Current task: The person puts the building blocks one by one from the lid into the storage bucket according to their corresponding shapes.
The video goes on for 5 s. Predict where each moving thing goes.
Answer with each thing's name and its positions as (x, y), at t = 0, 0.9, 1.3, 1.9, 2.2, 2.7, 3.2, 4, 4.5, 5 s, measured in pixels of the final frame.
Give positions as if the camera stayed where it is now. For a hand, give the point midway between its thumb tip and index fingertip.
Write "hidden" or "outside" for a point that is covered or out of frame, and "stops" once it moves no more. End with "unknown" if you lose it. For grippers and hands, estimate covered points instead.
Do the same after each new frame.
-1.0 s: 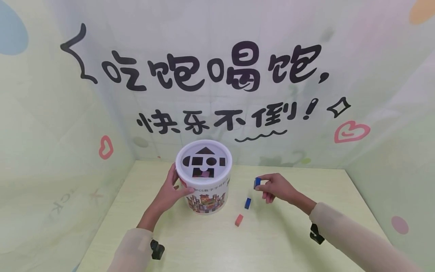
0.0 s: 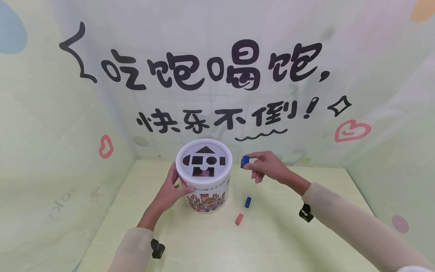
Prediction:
blue rectangular block: (245, 161) (228, 158) (225, 158) hidden hidden hidden hidden hidden hidden hidden
right hand: (237, 164) (220, 160) (217, 160) (216, 159) (220, 158) (233, 161) (239, 173) (242, 193) (242, 201) (242, 201)

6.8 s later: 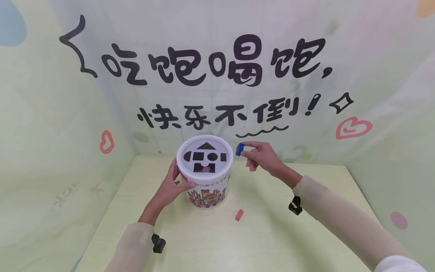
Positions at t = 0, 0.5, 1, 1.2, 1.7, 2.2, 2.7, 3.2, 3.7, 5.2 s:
blue rectangular block: (239, 150) (229, 150) (224, 155) hidden hidden hidden hidden hidden hidden hidden
red rectangular block: (239, 215) (239, 215) (239, 215) (239, 215) (239, 215) (239, 215) (239, 215) (239, 215) (239, 215) (247, 195)
right hand: (234, 149) (224, 151) (219, 155) (219, 155) (224, 155) (231, 165) (234, 180) (234, 194) (234, 206) (239, 195)

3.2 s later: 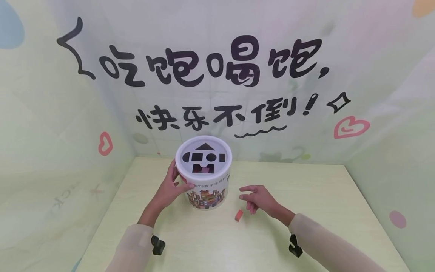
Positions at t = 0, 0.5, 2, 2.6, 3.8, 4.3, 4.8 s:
red rectangular block: (239, 215) (239, 215) (246, 196) (247, 169) (230, 149) (225, 154) (224, 155)
right hand: (233, 194) (233, 206) (237, 195) (238, 171) (222, 151) (217, 156) (216, 157)

